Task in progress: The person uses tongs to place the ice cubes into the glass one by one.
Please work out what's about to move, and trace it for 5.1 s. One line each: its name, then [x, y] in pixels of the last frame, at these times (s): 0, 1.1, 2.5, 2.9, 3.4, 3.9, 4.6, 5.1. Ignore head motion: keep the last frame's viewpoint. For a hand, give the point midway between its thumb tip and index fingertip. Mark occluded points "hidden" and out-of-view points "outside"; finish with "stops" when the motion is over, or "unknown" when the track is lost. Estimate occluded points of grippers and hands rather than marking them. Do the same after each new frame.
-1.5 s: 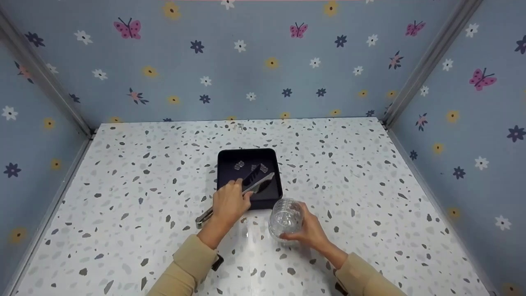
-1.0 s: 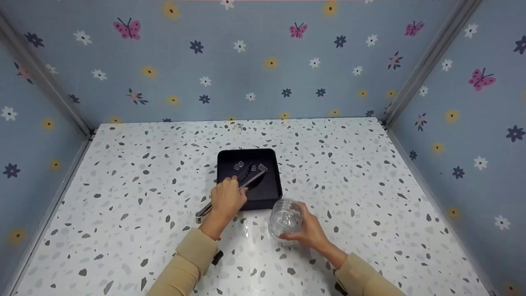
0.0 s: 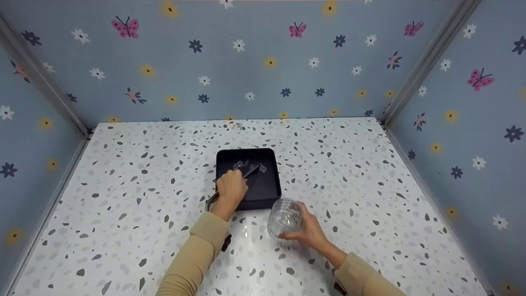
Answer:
metal tongs: [233, 183] [235, 179] [235, 178] [233, 179] [232, 182] [233, 189] [241, 206] [248, 217]
left hand: [237, 175] [238, 170] [236, 169] [236, 169] [236, 173] [240, 178] [252, 194] [260, 204]

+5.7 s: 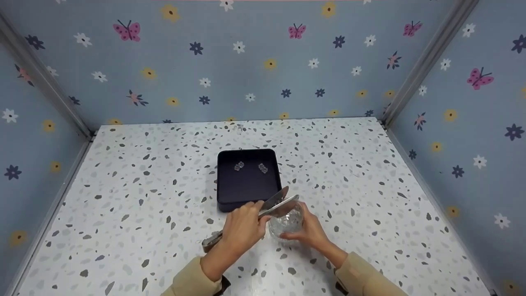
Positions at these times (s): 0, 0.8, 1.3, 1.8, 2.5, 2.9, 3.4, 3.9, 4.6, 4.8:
metal tongs: [250, 219] [237, 210] [228, 204] [220, 196] [218, 187] [216, 182] [217, 181] [216, 179] stops
left hand: [261, 205] [245, 195] [236, 188] [228, 183] [223, 178] [221, 174] [222, 173] [220, 171] stops

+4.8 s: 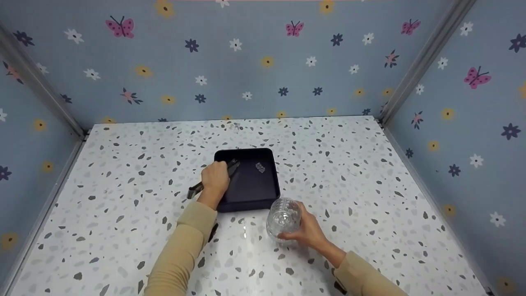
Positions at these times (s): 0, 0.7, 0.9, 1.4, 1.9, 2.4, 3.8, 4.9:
metal tongs: [215, 177] [213, 178] [212, 179] [214, 183] [220, 189] [230, 197] [248, 220] [231, 211]
left hand: [217, 167] [215, 170] [215, 170] [219, 174] [229, 178] [241, 185] [260, 208] [240, 194]

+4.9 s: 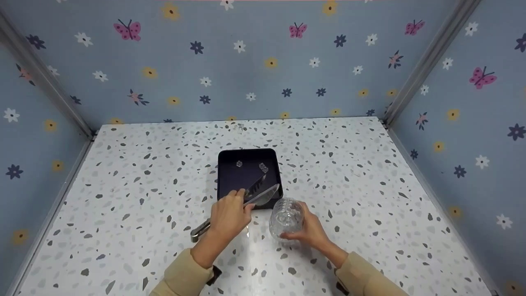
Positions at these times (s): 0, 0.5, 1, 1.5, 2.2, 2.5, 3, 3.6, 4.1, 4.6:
metal tongs: [234, 210] [229, 198] [226, 191] [223, 186] [224, 180] stops
left hand: [243, 194] [237, 185] [232, 180] [227, 175] [228, 171] [228, 170] stops

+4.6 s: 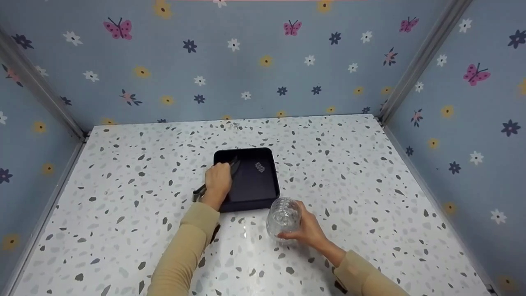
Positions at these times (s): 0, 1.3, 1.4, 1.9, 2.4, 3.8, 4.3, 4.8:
metal tongs: [218, 177] [226, 190] [227, 192] [232, 202] [239, 213] [237, 213] [233, 202] [234, 192]
left hand: [221, 168] [233, 180] [235, 182] [242, 190] [249, 201] [248, 198] [241, 186] [241, 179]

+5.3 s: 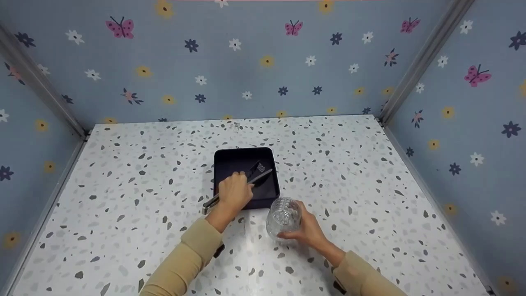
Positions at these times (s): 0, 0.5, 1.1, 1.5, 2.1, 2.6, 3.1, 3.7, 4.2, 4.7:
metal tongs: [237, 187] [238, 185] [240, 182] [241, 182] [242, 181] [242, 181] [242, 182] [238, 184] [236, 192] [238, 200]
left hand: [242, 176] [243, 177] [245, 175] [247, 174] [246, 172] [245, 174] [244, 174] [243, 176] [243, 182] [248, 189]

